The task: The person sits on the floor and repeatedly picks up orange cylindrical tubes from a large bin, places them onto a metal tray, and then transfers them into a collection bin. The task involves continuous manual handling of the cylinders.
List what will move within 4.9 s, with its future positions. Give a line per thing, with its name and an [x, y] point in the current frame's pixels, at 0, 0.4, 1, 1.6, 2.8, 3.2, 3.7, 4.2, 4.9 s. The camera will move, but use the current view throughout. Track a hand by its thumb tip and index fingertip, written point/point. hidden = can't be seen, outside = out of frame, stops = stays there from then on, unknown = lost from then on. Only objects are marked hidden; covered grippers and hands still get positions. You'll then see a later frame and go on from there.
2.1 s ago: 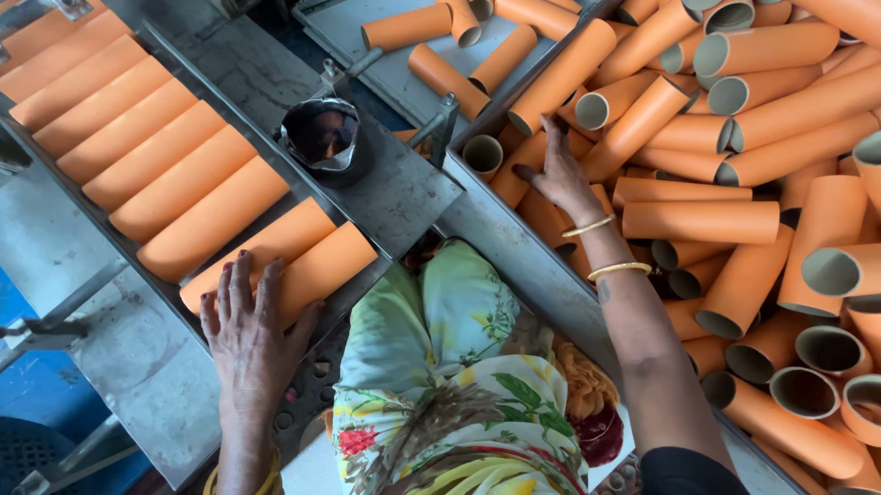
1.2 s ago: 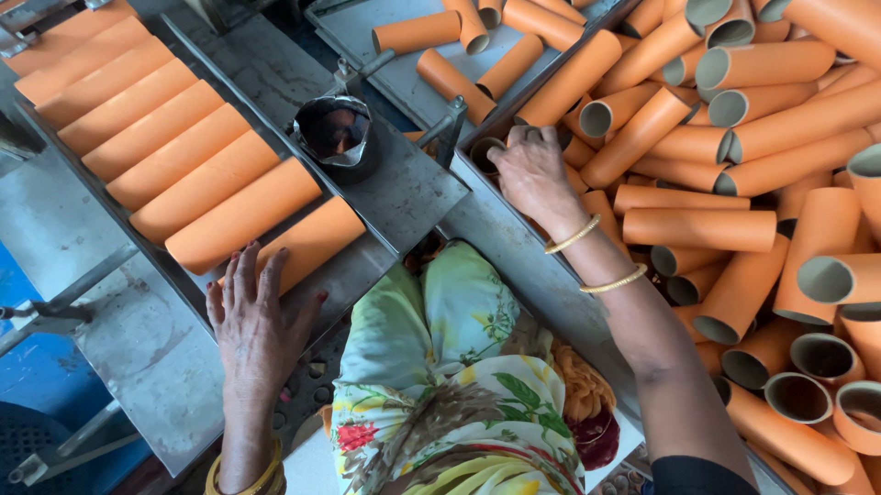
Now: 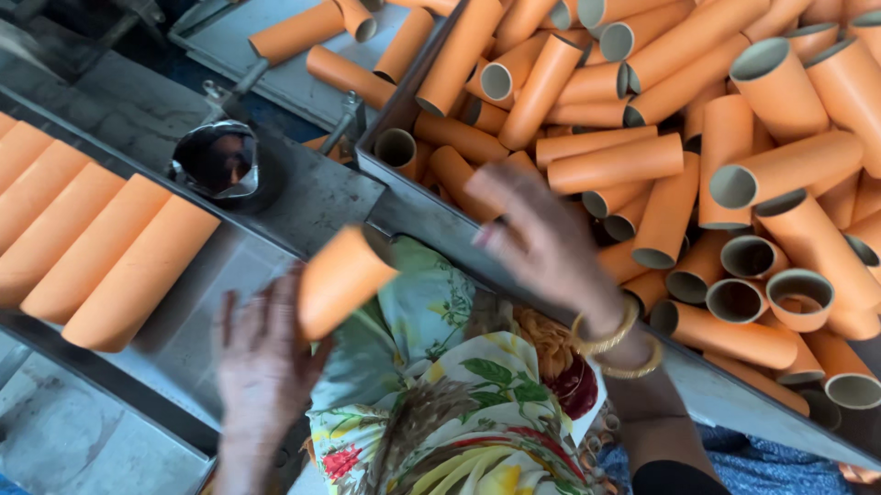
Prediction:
orange cardboard tube: [344, 279] [196, 281] [168, 278] outside stops
orange cardboard tube: [595, 146] [595, 146] [601, 122] [373, 309] [260, 271] [127, 264] [121, 267] [35, 253] [35, 253]
orange cardboard tube: [615, 165] [615, 165] [607, 164] [412, 354] [294, 246] [174, 267] [182, 274] [142, 264] outside
orange cardboard tube: hidden hidden hidden hidden [582, 170] [582, 170] [567, 153] [567, 113] [167, 190]
orange cardboard tube: hidden hidden hidden hidden [644, 168] [644, 168] [611, 172] [595, 147] [250, 233]
left hand: [330, 341]/[291, 266] [204, 327]/[143, 283] [195, 314]/[147, 296] [388, 371]/[354, 279] [298, 296]/[240, 233] [193, 310]/[124, 279] [200, 309]/[129, 279] [192, 300]/[129, 273] [166, 316]/[113, 272]
right hand: [484, 239]/[478, 192] [643, 128]/[674, 110] [640, 122]/[649, 110] [429, 309]/[432, 303] [423, 191]/[426, 162] [600, 209]/[604, 148] [607, 170]/[593, 135] [632, 130]/[603, 117] [311, 173]/[290, 168]

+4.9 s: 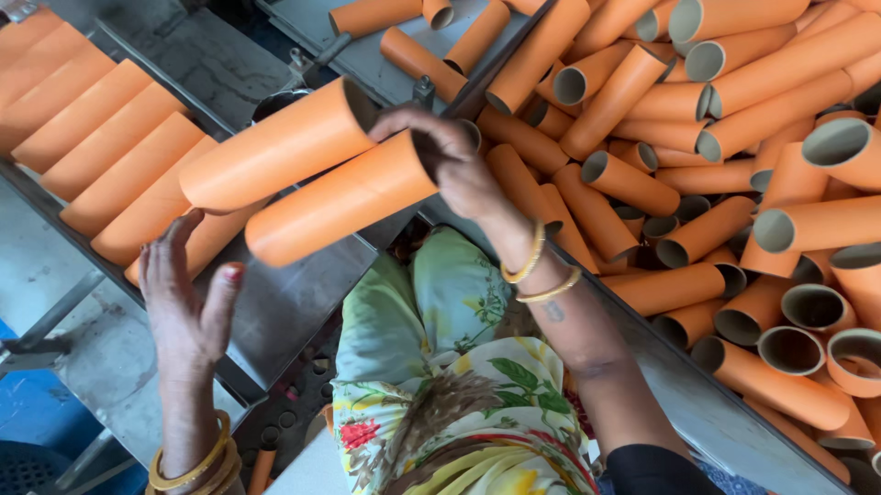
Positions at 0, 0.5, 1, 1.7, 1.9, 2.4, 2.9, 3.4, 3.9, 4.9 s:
orange cardboard tube: [275, 147] [206, 234] [198, 218] [191, 217] [134, 194] stops
orange cardboard tube: [344, 199] [276, 253] [252, 238] [250, 235] [210, 238] [203, 223] [195, 224] [189, 222] [101, 170] [101, 170]
orange cardboard tube: hidden hidden [471, 140] [480, 132] [502, 127] [288, 234] [242, 242] [242, 244] [136, 252] [110, 179]
orange cardboard tube: hidden hidden hidden [654, 92] [654, 92] [654, 92] [654, 92] [651, 107] [500, 114] [154, 222]
orange cardboard tube: hidden hidden [662, 114] [662, 114] [662, 114] [662, 114] [662, 114] [669, 150] [431, 232] [242, 236]
left hand: [239, 266]/[196, 217] [293, 284]/[217, 213] [276, 266]/[213, 216] [271, 263]/[214, 215] [284, 266]/[230, 205] [299, 278]/[252, 209] [261, 277]/[210, 233] [256, 275]/[206, 233] [240, 255]/[188, 222] [262, 267]/[210, 220]
right hand: [393, 152]/[376, 144] [310, 210]/[282, 205] [459, 108]/[458, 88] [508, 120]/[501, 102] [564, 113]/[562, 95] [468, 145]/[470, 118] [697, 74]/[732, 44] [693, 101]/[709, 76] [620, 123]/[651, 89] [512, 116]/[518, 78]

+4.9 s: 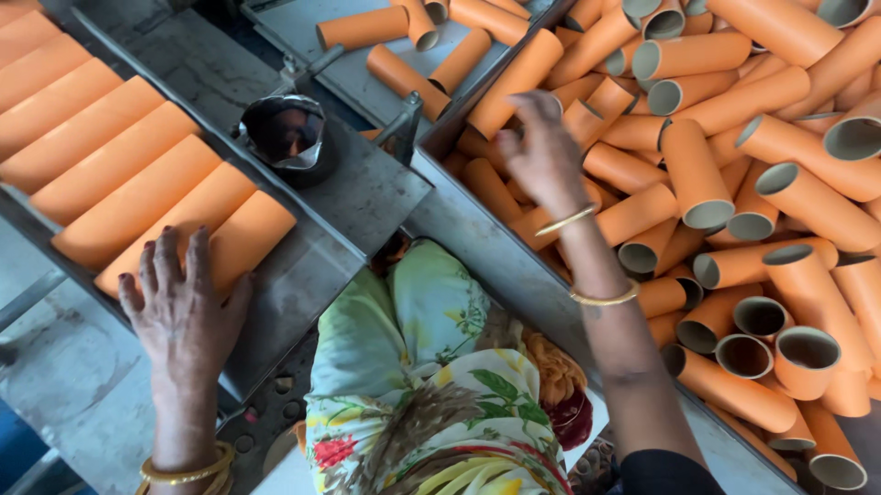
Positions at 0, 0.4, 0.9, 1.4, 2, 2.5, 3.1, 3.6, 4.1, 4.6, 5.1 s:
orange cardboard tube: [179, 228] [118, 181] [118, 181] [118, 181] [118, 181] hidden hidden hidden hidden hidden hidden
orange cardboard tube: [237, 245] [176, 231] [91, 191] [91, 191] [91, 191] hidden hidden hidden hidden hidden hidden
orange cardboard tube: [578, 124] [578, 124] [550, 154] [364, 203] [190, 274] [192, 241] [193, 228] [170, 179] stops
orange cardboard tube: [626, 170] [626, 170] [608, 132] [447, 180] [242, 290] [254, 260] [254, 242] [288, 233] stops
orange cardboard tube: hidden hidden hidden hidden hidden [569, 189] [577, 178] [408, 274] [238, 259] [221, 265] [138, 227]
orange cardboard tube: hidden hidden hidden hidden hidden hidden hidden [716, 167] [698, 167] [698, 188] [391, 284]
left hand: [250, 277]/[198, 228] [246, 283]/[196, 239] [248, 276]/[197, 234] [200, 289]/[150, 250] [285, 306]/[219, 228] [269, 272]/[176, 218] [269, 271]/[192, 205] [388, 316]/[367, 238] [254, 291]/[212, 229] [333, 303]/[296, 229] [379, 324]/[375, 248]
right hand: [503, 136]/[510, 101] [576, 122]/[607, 84] [553, 167]/[580, 143] [533, 156]/[529, 148] [293, 258]/[290, 202] [519, 187]/[522, 159] [616, 172]/[615, 157] [450, 292]/[445, 278] [667, 204]/[695, 171] [681, 207]/[720, 184] [506, 265]/[509, 214]

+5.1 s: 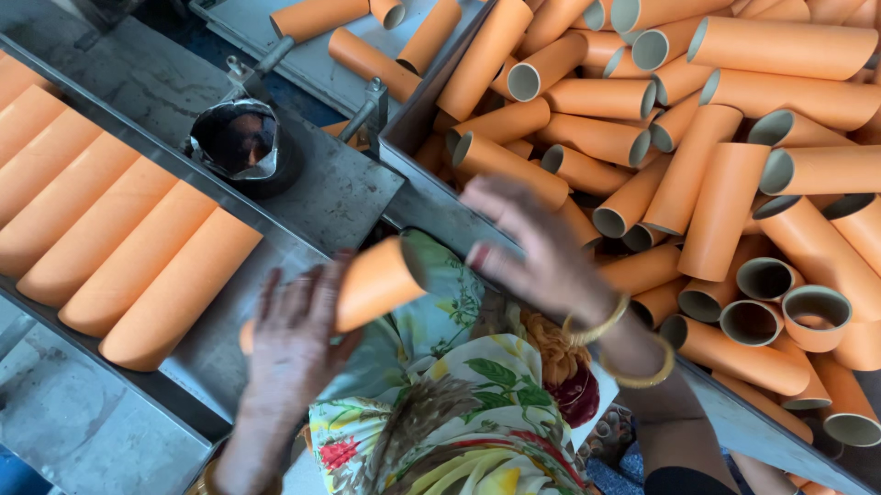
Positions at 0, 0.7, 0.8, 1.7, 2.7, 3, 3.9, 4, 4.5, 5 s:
orange cardboard tube: [351, 292] [187, 278] [187, 279] [119, 271] [119, 271] [119, 271] [119, 271] [119, 271] hidden hidden
orange cardboard tube: [600, 98] [600, 98] [590, 108] [186, 313] [167, 299] [167, 296] [156, 232] [156, 232] [156, 232] hidden
orange cardboard tube: [595, 139] [595, 139] [567, 147] [239, 346] [249, 294] [250, 288] [186, 280] [186, 280] [186, 280] hidden
orange cardboard tube: hidden hidden hidden hidden [485, 142] [498, 135] [248, 296] [245, 293] [109, 235] [109, 235]
orange cardboard tube: [724, 210] [724, 210] [724, 210] [724, 210] [724, 210] [724, 210] [724, 210] [714, 210] [596, 184] [339, 297]
left hand: [358, 328]/[340, 253] [232, 304]/[170, 263] [230, 303]/[168, 263] [234, 340]/[153, 286] [278, 317]/[211, 263] [268, 315]/[205, 260] [261, 328]/[216, 272] [256, 326]/[215, 274] [337, 341]/[296, 277] [330, 349]/[295, 272]
right hand: [477, 256]/[474, 202] [632, 130]/[632, 118] [621, 136]/[622, 122] [319, 255]/[303, 240] [480, 161]/[488, 105] [488, 152]/[532, 82] [678, 184]/[715, 149] [695, 180]/[721, 147] [622, 228]/[624, 221] [523, 243]/[529, 205]

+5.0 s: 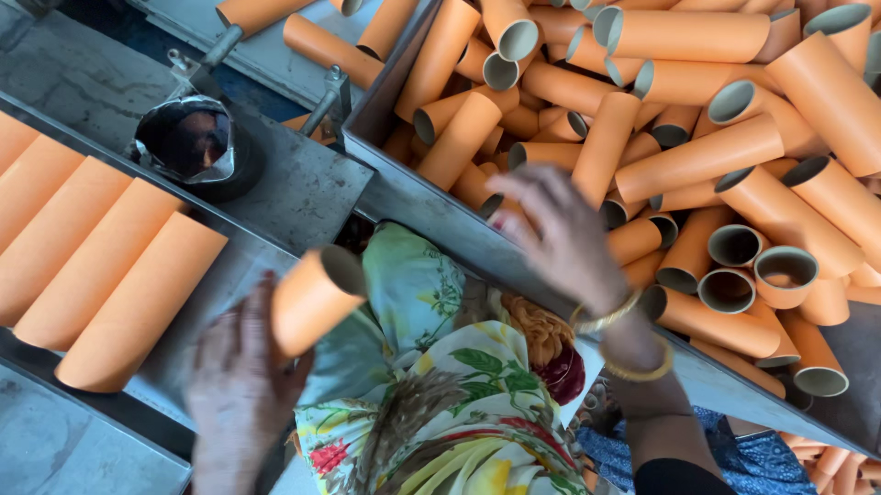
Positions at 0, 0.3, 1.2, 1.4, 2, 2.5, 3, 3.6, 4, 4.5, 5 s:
orange cardboard tube: [314, 300] [202, 306] [96, 280] [96, 280] [96, 280] [96, 280] [96, 280] hidden hidden hidden hidden
orange cardboard tube: [603, 148] [596, 152] [342, 348] [281, 300] [207, 301] [107, 288] [107, 288] [107, 288] [107, 288] hidden hidden
orange cardboard tube: [458, 142] [458, 142] [458, 142] [458, 142] [468, 140] [400, 292] [207, 300] [186, 333] [129, 317] stops
orange cardboard tube: [699, 158] [699, 158] [699, 158] [699, 158] [699, 158] [699, 158] [680, 163] [528, 152] [315, 276] [203, 296] [190, 305]
orange cardboard tube: hidden hidden hidden hidden hidden [466, 110] [466, 110] [466, 110] [466, 110] [462, 104] [468, 84]
left hand: [312, 351]/[266, 276] [224, 342]/[155, 288] [367, 345]/[336, 283] [295, 341]/[242, 279] [224, 337]/[160, 292] [383, 348]/[339, 285] [231, 340]/[159, 287] [299, 341]/[230, 287] [315, 330]/[259, 266] [230, 337]/[162, 285] [229, 342]/[152, 293]
right hand: [500, 227]/[503, 189] [581, 219]/[576, 171] [448, 276]/[417, 264] [451, 166]/[446, 122] [496, 131]/[496, 95] [461, 325]/[463, 325] [700, 153]/[744, 114] [577, 188]/[571, 187] [421, 231]/[404, 210] [434, 145]/[427, 106] [480, 78]/[473, 45]

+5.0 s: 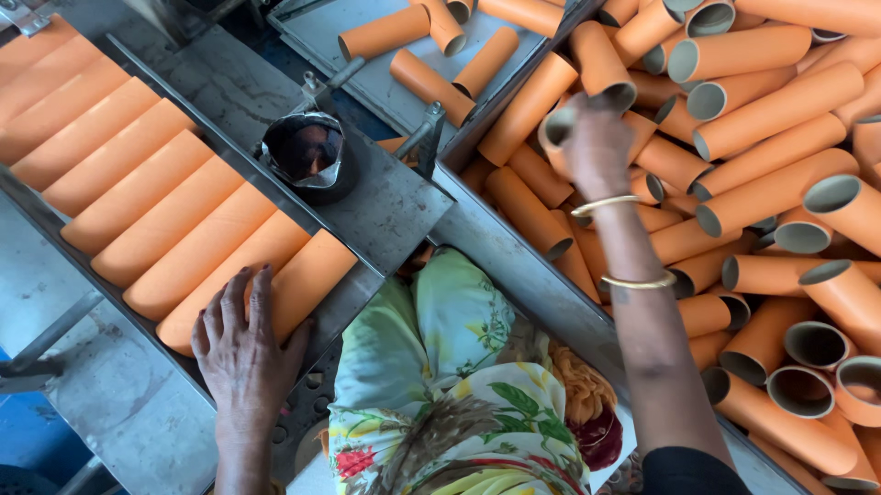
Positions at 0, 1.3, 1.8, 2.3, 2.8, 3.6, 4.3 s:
orange cardboard tube: [564, 138] [229, 273] [218, 276] [182, 235] stops
orange cardboard tube: hidden [542, 130] [545, 133] [523, 89] [255, 242] [238, 226] [196, 238]
orange cardboard tube: hidden [544, 168] [543, 170] [497, 174] [301, 295] [290, 254] [234, 269]
orange cardboard tube: hidden [576, 85] [576, 85] [576, 85] [576, 85] [610, 70] [441, 146]
left hand: [308, 326]/[262, 267] [233, 305]/[182, 282] [206, 311]/[174, 286] [193, 329]/[169, 302] [330, 327]/[264, 265] [289, 300]/[254, 246] [275, 299]/[195, 256]
right hand: [579, 134]/[578, 104] [560, 160]/[558, 142] [566, 158]/[561, 134] [592, 156]/[609, 128] [308, 247]/[285, 192] [610, 139]/[608, 98] [523, 146]/[535, 131]

